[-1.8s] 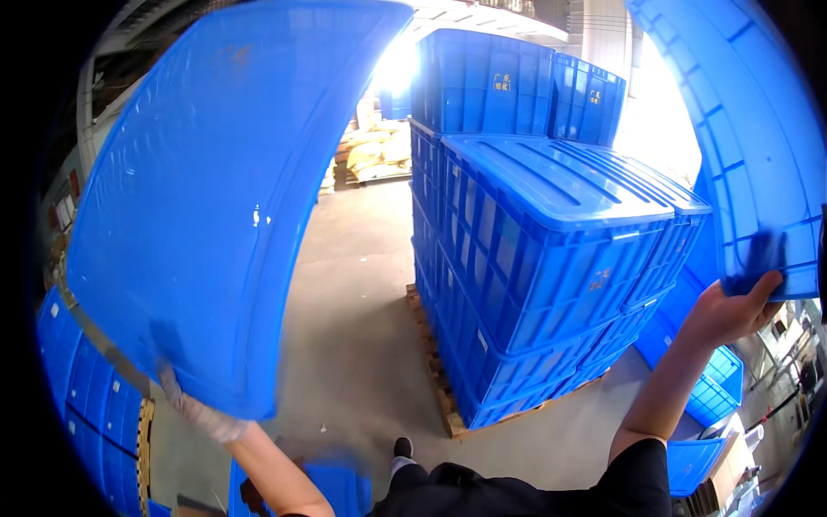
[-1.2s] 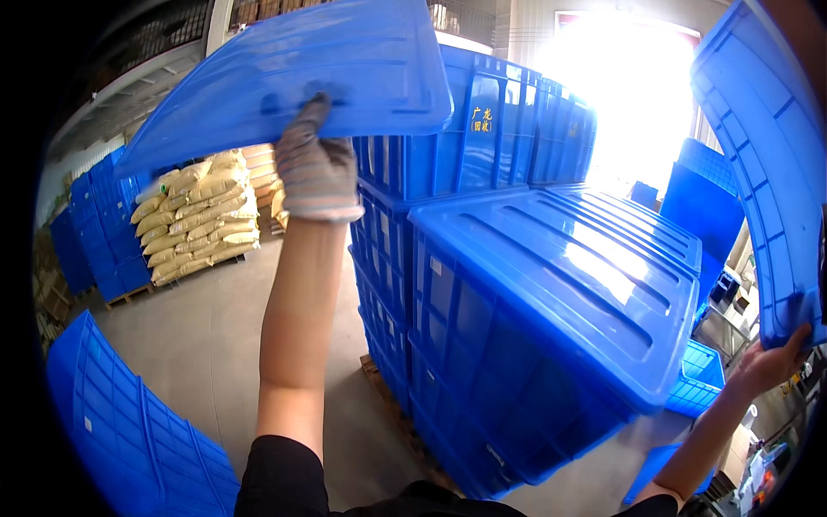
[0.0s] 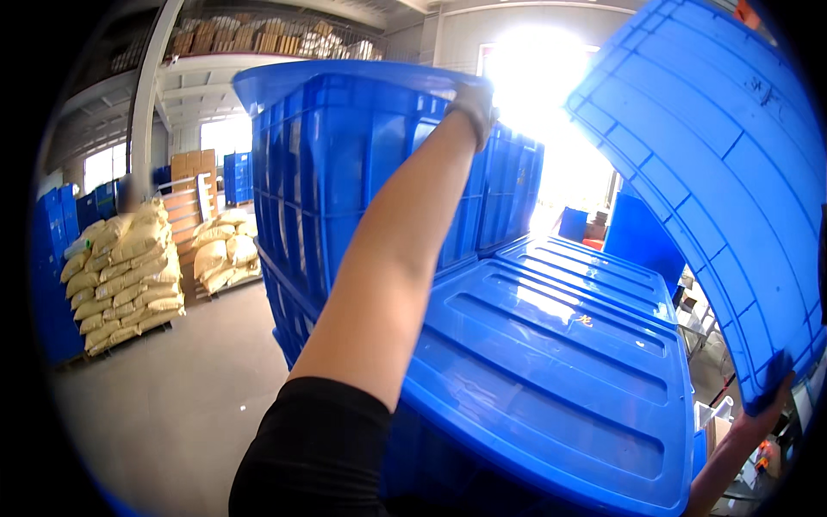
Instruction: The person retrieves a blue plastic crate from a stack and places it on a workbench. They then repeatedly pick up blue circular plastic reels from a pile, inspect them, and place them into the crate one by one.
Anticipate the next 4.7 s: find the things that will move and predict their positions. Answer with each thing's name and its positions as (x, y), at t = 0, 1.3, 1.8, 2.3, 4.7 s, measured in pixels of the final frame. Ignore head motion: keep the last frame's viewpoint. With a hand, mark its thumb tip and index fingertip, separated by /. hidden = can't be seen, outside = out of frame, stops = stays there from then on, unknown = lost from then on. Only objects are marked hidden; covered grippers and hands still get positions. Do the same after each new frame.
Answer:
blue plastic crate lid: (362, 75) hidden hidden hidden (374, 161)
blue plastic crate lid: (717, 181) hidden hidden (115, 190) (433, 146)
left hand: (503, 115)/(493, 105) (263, 143)/(252, 103) (119, 193)/(127, 177) (116, 173)/(122, 170) unknown

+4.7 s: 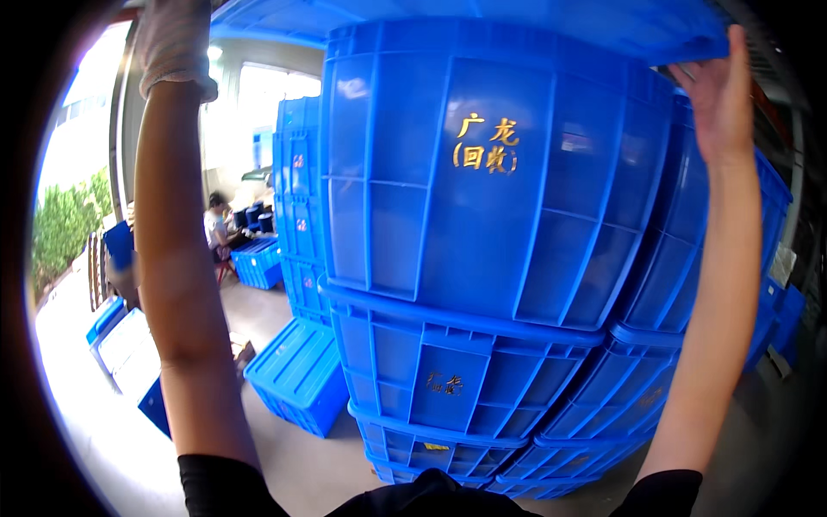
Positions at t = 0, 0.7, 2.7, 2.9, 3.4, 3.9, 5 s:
blue plastic crate lid: (465, 18) (529, 29) hidden hidden hidden hidden hidden
right hand: (735, 30)/(692, 11) (683, 69)/(676, 69) outside outside outside (728, 486)/(726, 487) (700, 372)/(703, 372)

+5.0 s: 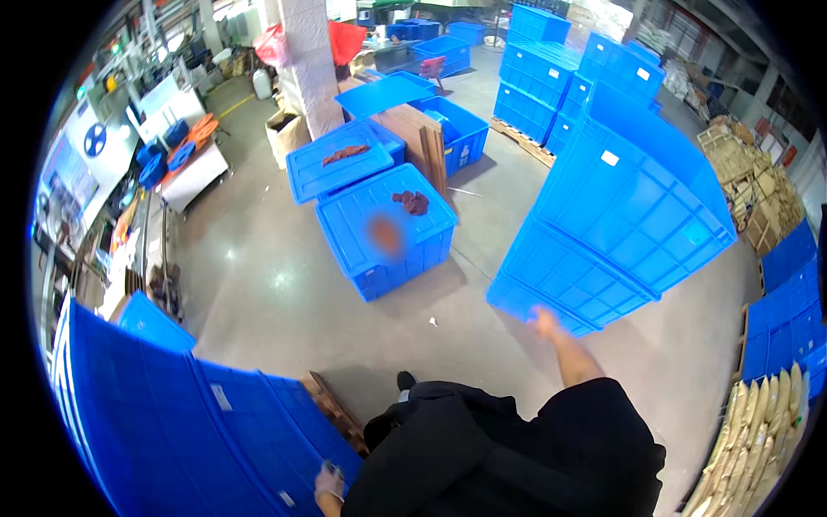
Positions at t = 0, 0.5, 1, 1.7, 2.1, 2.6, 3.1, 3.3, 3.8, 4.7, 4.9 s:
open blue plastic crate: (633, 174) (635, 189) (551, 190) (304, 181) (229, 217) (203, 223) (206, 191) (199, 184) (188, 202) (178, 218) (178, 218)
left hand: (341, 465)/(327, 457) (301, 429)/(296, 424) (387, 281)/(399, 289) (273, 258)/(294, 245) (217, 283)/(226, 270) (174, 248)/(167, 253) (187, 204)/(188, 210) (184, 205)/(189, 211) (164, 328)/(164, 337) (170, 288)/(173, 293) (175, 288)/(174, 292)
right hand: (526, 323)/(531, 309) (586, 122)/(606, 132) (585, 151)/(609, 159) (209, 209)/(219, 186) (189, 214)/(192, 199) (185, 182)/(189, 177) (181, 162)/(183, 157) (167, 170)/(171, 165) (182, 188)/(182, 188) (202, 216)/(208, 218) (210, 243)/(223, 243)

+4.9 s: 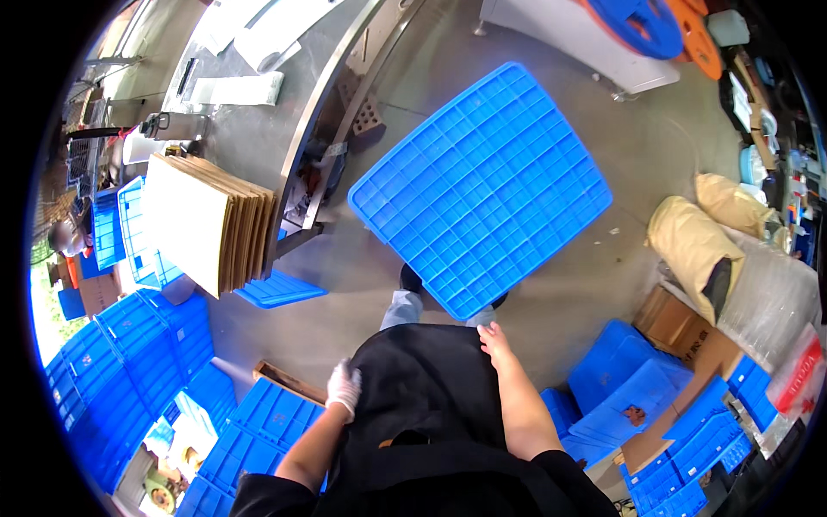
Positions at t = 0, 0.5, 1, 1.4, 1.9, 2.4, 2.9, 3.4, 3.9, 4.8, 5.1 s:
open blue plastic crate: (478, 191) (486, 191) (556, 249) (553, 269) (503, 214) (501, 198) (446, 149) (457, 99) (446, 98) (453, 103) (453, 103)
blue plastic reel: (636, 19) (636, 19) (636, 19) (636, 19) (636, 19) (636, 19) (636, 19) (636, 19) (636, 19) (633, 13) (652, 13)
left hand: (357, 370)/(348, 359) (380, 384)/(372, 369) (394, 362)/(389, 350) (387, 373)/(386, 365) (400, 380)/(395, 370) (384, 382)/(376, 366) (387, 352)/(380, 340) (401, 344)/(393, 335) (481, 299)/(457, 290) (530, 290)/(518, 288) (535, 248)/(525, 247)
right hand: (477, 325)/(491, 321) (479, 308)/(484, 310) (688, 260)/(693, 272) (462, 63)/(476, 61) (606, 329)/(621, 312) (483, 319)/(486, 301) (476, 206)/(486, 199) (368, 73)/(384, 69) (552, 190)/(539, 175) (627, 72)/(625, 43) (659, 38)/(658, 26)

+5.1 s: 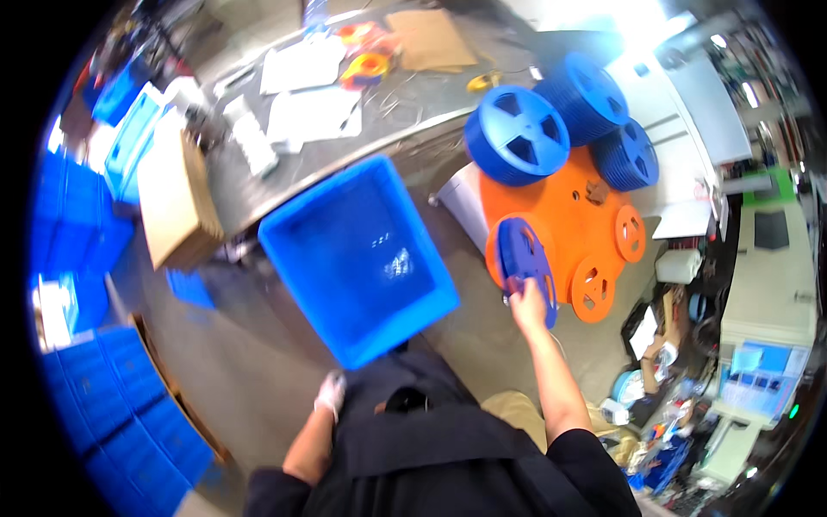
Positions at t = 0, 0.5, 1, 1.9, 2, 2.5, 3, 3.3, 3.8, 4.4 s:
blue plastic reel: (527, 269) (588, 193) (541, 136) (518, 126) (517, 127) (514, 134) (528, 153) (530, 153) (532, 150) (496, 210)
stack of blue plastic reels: (517, 134) (517, 134) (517, 134) (517, 131) (516, 132) (513, 139) (526, 155) (528, 155) (530, 152) (503, 211)
left hand: (343, 378)/(341, 374) (349, 364)/(348, 362) (415, 372)/(408, 369) (424, 349)/(418, 348) (422, 348)/(416, 347) (430, 337)/(422, 337) (433, 343)/(425, 343) (431, 341)/(423, 342) (430, 341)/(422, 340) (360, 311)/(350, 304)
right hand: (517, 289)/(527, 279) (650, 221)/(633, 217) (505, 178)/(516, 163) (504, 189)/(506, 183) (502, 191)/(502, 186) (503, 196)/(496, 189) (514, 212)/(509, 205) (516, 215)/(506, 207) (510, 205)/(506, 194) (606, 212)/(576, 205)

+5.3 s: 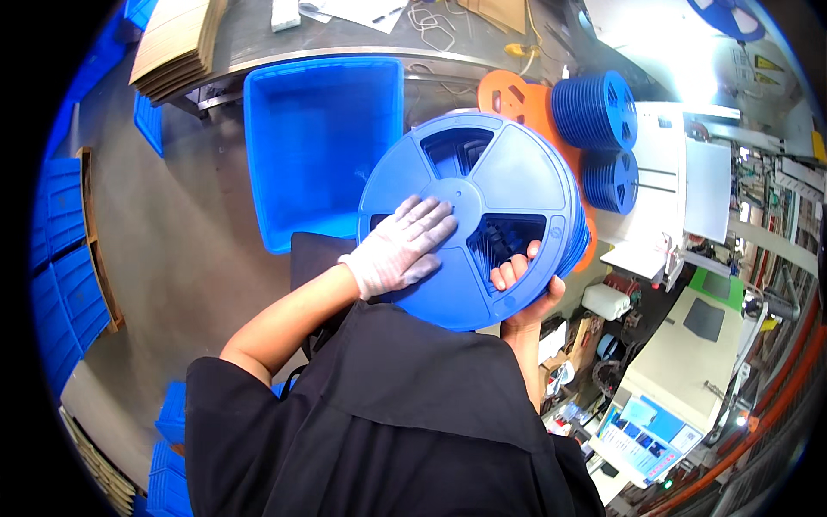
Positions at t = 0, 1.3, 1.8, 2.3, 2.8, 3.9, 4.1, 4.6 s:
blue plastic reel: (463, 217) (471, 232) (315, 140) (339, 149) (421, 192) (458, 234) (462, 235) (419, 179)
stack of blue plastic reels: (476, 225) (482, 241) (469, 237) (474, 235) (507, 248) (478, 239) (480, 241) (510, 259)
left hand: (430, 259)/(446, 218) (370, 262)/(395, 255) (273, 238)/(277, 216) (266, 255)/(285, 223) (314, 260)/(335, 237) (410, 208)/(404, 182) (367, 220)/(364, 202) (314, 191)/(288, 134)
right hand: (559, 277)/(534, 255) (561, 281)/(536, 251) (552, 280)/(530, 249) (548, 289)/(530, 255) (550, 299)/(525, 261) (536, 316)/(511, 290) (540, 314)/(517, 290) (539, 302)/(515, 277)

